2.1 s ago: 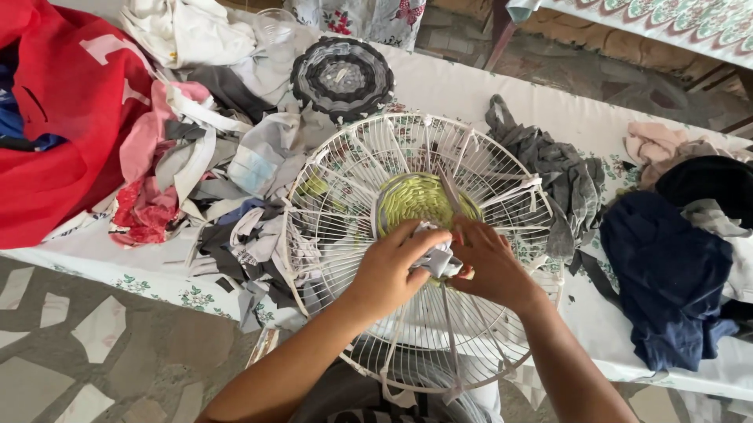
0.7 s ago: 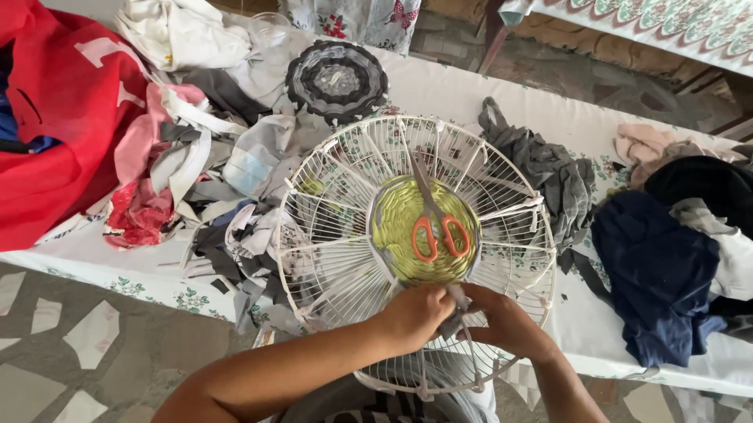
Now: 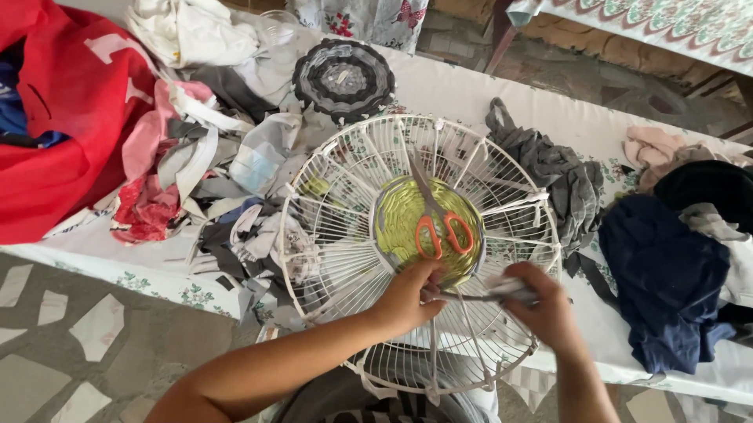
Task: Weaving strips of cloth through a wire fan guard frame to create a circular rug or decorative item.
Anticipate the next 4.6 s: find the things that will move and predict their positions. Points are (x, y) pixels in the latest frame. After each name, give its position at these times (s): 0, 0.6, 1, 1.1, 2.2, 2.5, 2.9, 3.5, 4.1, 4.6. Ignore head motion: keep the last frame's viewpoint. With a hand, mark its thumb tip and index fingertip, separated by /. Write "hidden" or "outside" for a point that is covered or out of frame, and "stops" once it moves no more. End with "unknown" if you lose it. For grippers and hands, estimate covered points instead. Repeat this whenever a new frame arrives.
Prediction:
bunched gray cloth strip: (508, 289) (507, 237) (520, 253) (521, 260) (499, 272) (494, 281) (493, 261) (479, 319) (515, 289) (494, 258)
left hand: (440, 304)/(444, 273) (498, 263)/(489, 244) (516, 269)/(506, 250) (521, 280)/(510, 259) (480, 289)/(480, 260) (472, 287)/(504, 250) (481, 276)/(494, 248) (457, 312)/(453, 313) (447, 308)/(448, 291) (440, 300)/(437, 296)
right hand: (499, 299)/(504, 275) (515, 259)/(512, 238) (485, 297)/(491, 282) (489, 301)/(496, 286) (487, 288)/(495, 277) (493, 288)/(480, 283) (507, 302)/(494, 289) (468, 344)/(460, 295) (522, 305)/(519, 280) (479, 283)/(481, 250)

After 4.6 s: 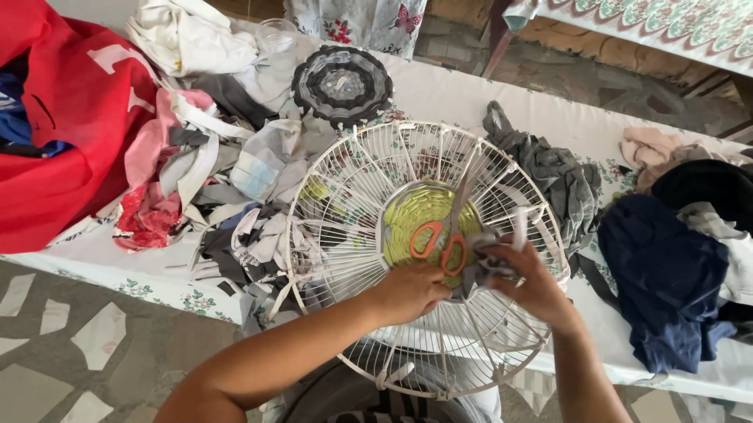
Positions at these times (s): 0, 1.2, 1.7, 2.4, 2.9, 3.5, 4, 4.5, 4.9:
bunched gray cloth strip: (492, 258) (512, 267) (500, 307) (475, 271) (465, 282) (448, 310) (443, 319) (437, 318) (516, 285)
left hand: (439, 302)/(436, 297) (452, 362)/(466, 325) (409, 343)/(433, 308) (488, 322)/(494, 216) (454, 291)/(454, 277) (433, 357)/(459, 340) (430, 322)/(450, 311) (418, 330)/(416, 328) (398, 292)/(419, 276)
right hand: (478, 284)/(478, 251) (525, 284)/(501, 266) (495, 308)/(487, 291) (473, 292)/(472, 236) (513, 270)/(484, 249) (456, 350)/(436, 298) (457, 331)/(441, 294) (436, 324)/(435, 312) (518, 290)/(515, 270)

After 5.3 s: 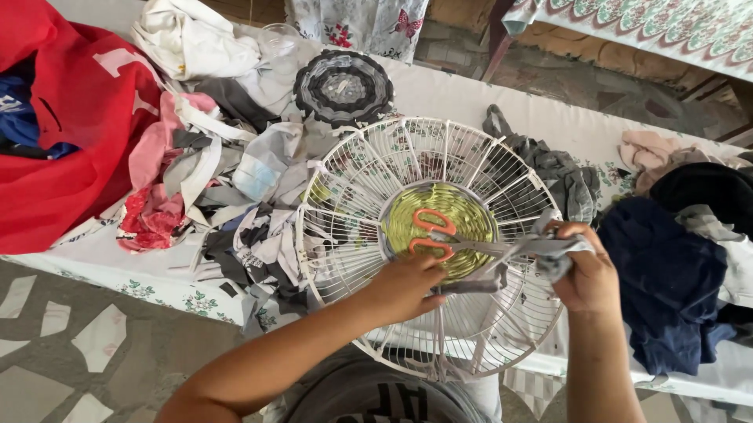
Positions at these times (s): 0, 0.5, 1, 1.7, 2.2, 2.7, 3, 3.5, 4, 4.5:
bunched gray cloth strip: (553, 250) (490, 272) (551, 252) (481, 275) (466, 273) (482, 285) (494, 302) (500, 291) (482, 259) (489, 301)
left hand: (444, 299)/(441, 276) (466, 283)/(473, 271) (452, 300)/(455, 283) (470, 286)/(480, 244) (461, 277)/(477, 241) (366, 291)/(384, 279) (354, 271)/(377, 266) (381, 266)/(384, 258) (483, 279)/(490, 232) (477, 322)/(492, 294)
right hand: (562, 257)/(559, 239) (494, 288)/(481, 269) (547, 260)/(548, 240) (474, 288)/(468, 278) (454, 288)/(445, 288) (487, 281)/(483, 286) (480, 297)/(480, 299) (478, 305)/(490, 299) (502, 288)/(486, 223) (501, 314)/(495, 308)

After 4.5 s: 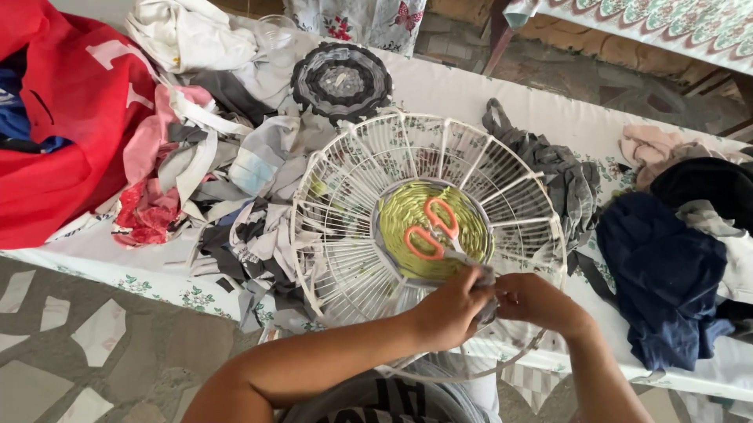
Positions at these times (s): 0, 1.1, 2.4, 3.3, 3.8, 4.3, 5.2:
orange-handled scissors: (452, 248) (452, 248) (452, 248) (452, 248) (452, 248) (419, 218) (397, 206)
bunched gray cloth strip: (486, 296) (472, 298) (553, 263) (484, 295) (492, 297) (506, 283) (490, 291)
left hand: (474, 317)/(489, 290) (458, 300)/(469, 298) (426, 299)/(430, 291) (417, 262)/(432, 258) (423, 299)/(426, 291) (441, 241)/(445, 233) (369, 268)/(365, 261)
right hand: (498, 310)/(493, 304) (487, 314)/(475, 303) (569, 251)/(570, 241) (486, 295)/(472, 293) (493, 306)/(478, 294) (501, 291)/(489, 280) (487, 301)/(478, 284)

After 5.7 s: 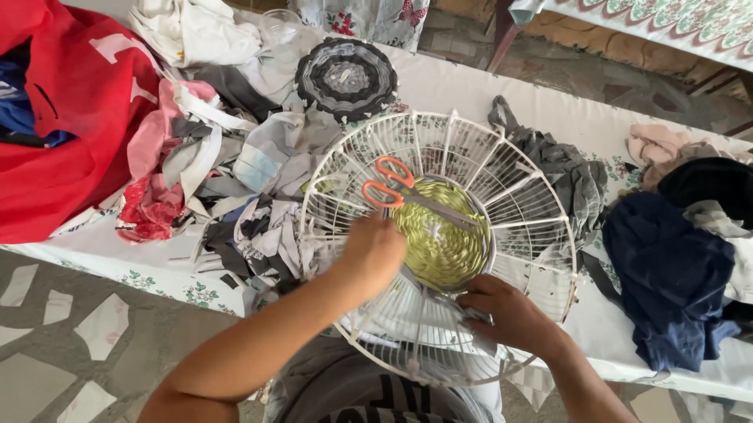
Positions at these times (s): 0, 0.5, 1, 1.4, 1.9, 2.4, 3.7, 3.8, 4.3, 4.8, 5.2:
white wire fan guard with woven green center: (439, 234) (438, 230) (438, 230) (438, 230) (437, 228) (438, 228) (445, 226) (444, 227) (438, 219) stops
bunched gray cloth strip: (478, 317) (472, 322) (464, 317) (462, 304) (538, 244) (544, 260) (518, 266) (509, 264) (469, 286) (450, 300) (455, 305)
left hand: (389, 245)/(380, 257) (483, 293)/(482, 272) (440, 308)/(444, 310) (445, 307)/(456, 283) (445, 306)/(460, 286) (456, 287)/(448, 280) (519, 261)/(526, 249) (510, 257)/(517, 244) (461, 290)/(464, 279) (431, 312)/(427, 315) (441, 299)/(445, 291)
right hand: (467, 321)/(459, 306) (483, 318)/(466, 298) (465, 343)/(458, 306) (466, 310)/(464, 305) (537, 239)/(535, 235) (544, 239)/(536, 225) (490, 287)/(496, 292) (490, 285)/(494, 302) (469, 300)/(456, 283) (443, 329)/(442, 277) (458, 306)/(452, 299)

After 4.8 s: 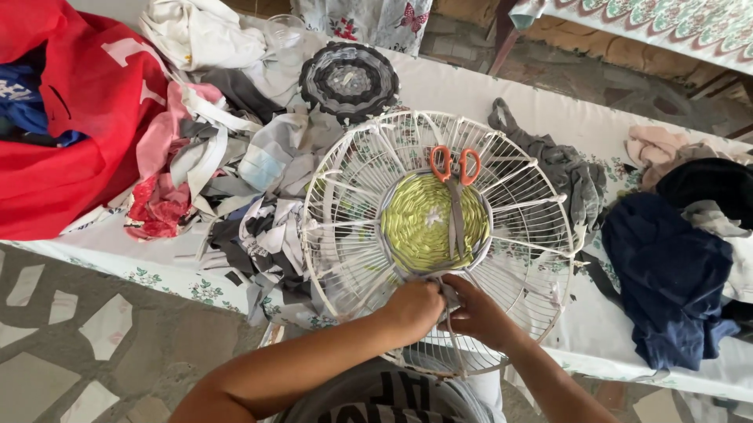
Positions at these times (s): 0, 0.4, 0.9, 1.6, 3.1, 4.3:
bunched gray cloth strip: (448, 301) (453, 304) (513, 240) (488, 264) (499, 248) (428, 263)
left hand: (430, 312)/(426, 315) (439, 298)/(443, 290) (438, 298)/(443, 276) (464, 272)/(462, 268) (431, 332)/(424, 322) (418, 268)/(437, 248)
right hand: (442, 329)/(440, 278) (457, 306)/(450, 299) (511, 234)/(511, 220) (496, 271)/(478, 239) (508, 244)/(500, 234) (500, 248)/(488, 239)

